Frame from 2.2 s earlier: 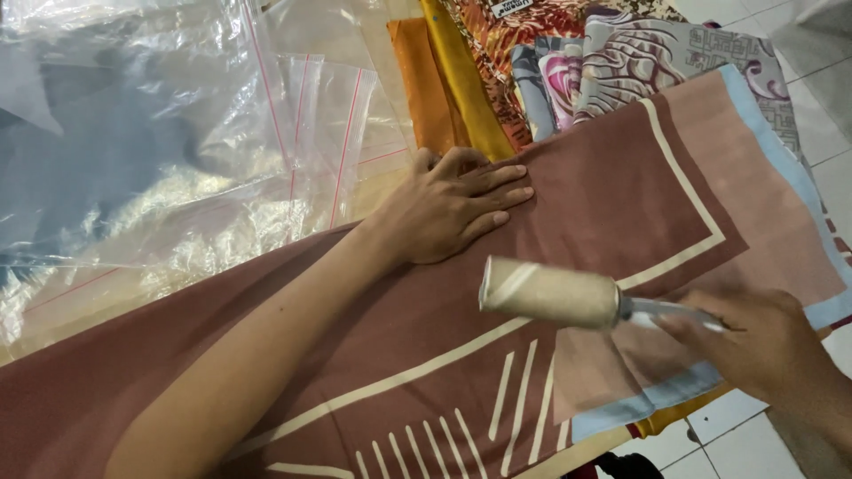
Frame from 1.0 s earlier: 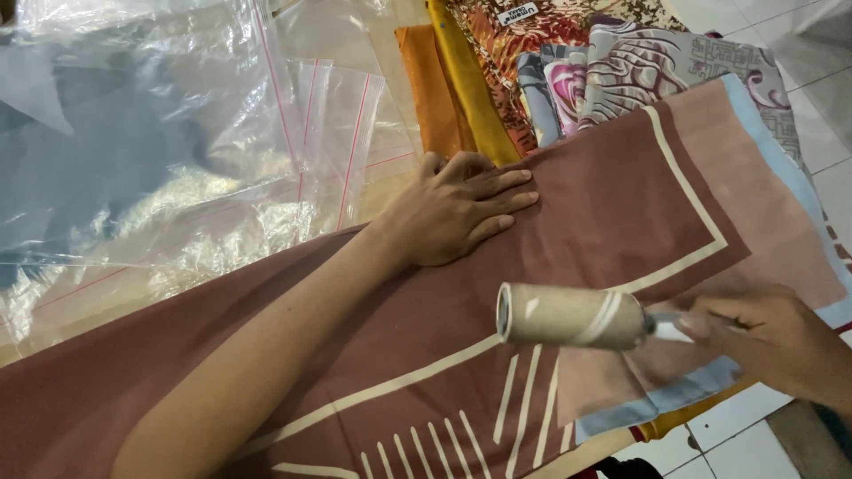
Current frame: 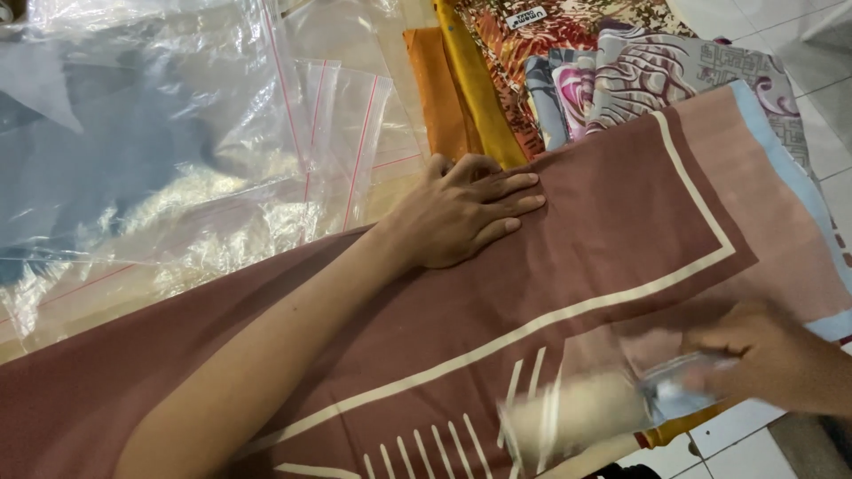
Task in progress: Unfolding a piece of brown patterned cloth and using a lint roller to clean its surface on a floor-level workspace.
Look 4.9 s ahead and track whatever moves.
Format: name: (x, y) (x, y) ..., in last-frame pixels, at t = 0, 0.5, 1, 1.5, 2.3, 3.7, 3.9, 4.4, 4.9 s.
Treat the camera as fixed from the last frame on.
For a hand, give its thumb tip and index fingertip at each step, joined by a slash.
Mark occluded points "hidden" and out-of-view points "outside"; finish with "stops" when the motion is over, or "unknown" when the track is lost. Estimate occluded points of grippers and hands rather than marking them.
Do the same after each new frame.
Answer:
lint roller with white handle: (610, 404) (621, 410) (600, 384) (570, 340) (581, 449) (496, 355) (503, 345) (484, 250) (493, 261)
left hand: (518, 228)/(540, 196) (517, 228)/(539, 196) (514, 225)/(535, 195) (515, 227)/(537, 195) (515, 226)/(537, 195) (339, 352)/(329, 287) (353, 363)/(329, 276) (379, 403)/(341, 277) (378, 404)/(340, 276)
right hand: (688, 380)/(701, 382) (690, 399)/(722, 402) (671, 387)/(688, 396) (647, 351)/(659, 361) (621, 421)/(655, 413) (562, 330)/(558, 336) (565, 321)/(557, 319) (556, 264)/(535, 241) (570, 271)/(547, 244)

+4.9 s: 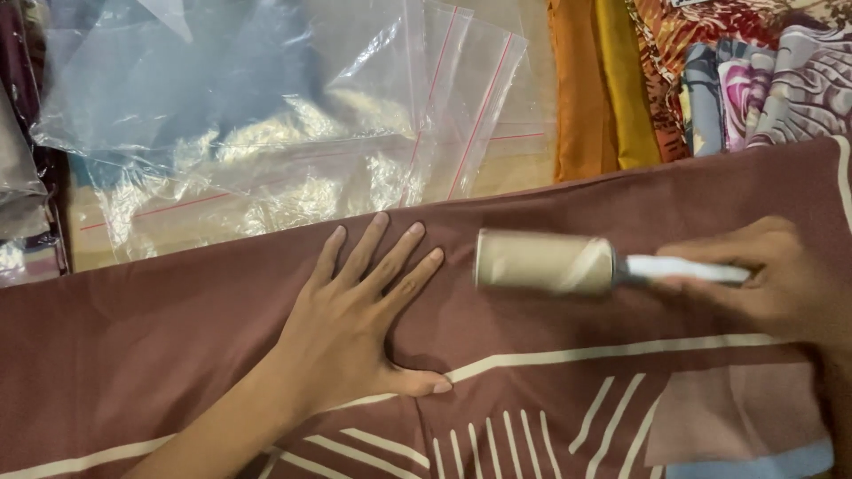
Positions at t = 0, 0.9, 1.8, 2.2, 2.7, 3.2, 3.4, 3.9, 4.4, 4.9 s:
lint roller with white handle: (588, 265) (589, 269) (590, 315) (586, 323) (586, 292) (564, 260) (565, 224) (564, 207) (559, 208) (562, 202)
left hand: (450, 391)/(437, 253) (484, 431)/(457, 276) (481, 429)/(453, 268) (481, 428)/(453, 269) (481, 431)/(453, 270) (454, 342)/(415, 240) (455, 341)/(415, 237) stops
right hand: (681, 297)/(660, 260) (676, 301)/(655, 282) (687, 314)/(668, 307) (684, 318)/(664, 308) (683, 312)/(668, 272) (640, 296)/(645, 268) (635, 268)/(653, 240) (631, 253)/(646, 226) (637, 239)/(634, 227) (636, 240)/(634, 225)

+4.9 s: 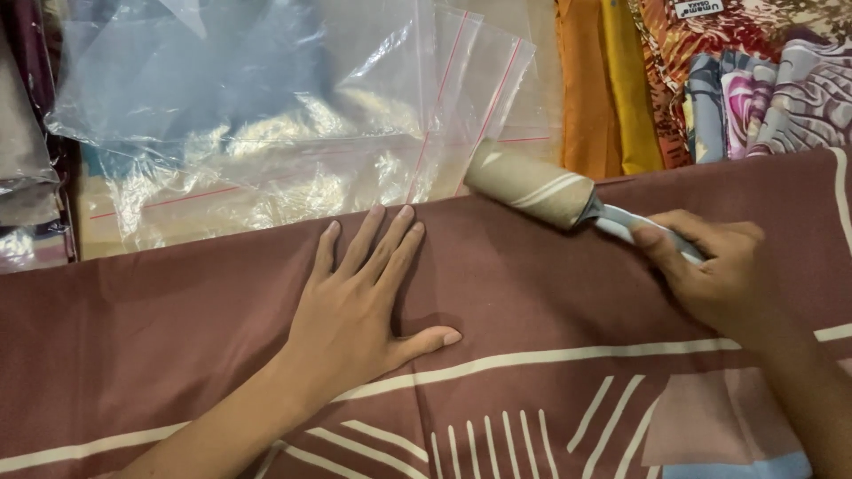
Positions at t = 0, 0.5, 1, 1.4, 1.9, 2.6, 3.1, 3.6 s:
lint roller with white handle: (566, 201) (559, 208) (537, 220) (498, 242) (510, 429) (522, 434) (525, 340) (517, 320)
left hand: (457, 336)/(416, 228) (457, 336)/(414, 228) (388, 277)/(390, 227) (378, 282)/(382, 215) (374, 284)/(383, 217) (374, 288)/(394, 224) stops
right hand: (638, 240)/(637, 225) (632, 251)/(629, 231) (606, 267)/(619, 228) (578, 275)/(565, 234) (608, 415)/(563, 388) (647, 451)/(581, 430) (603, 378)/(585, 369) (593, 354)/(572, 341)

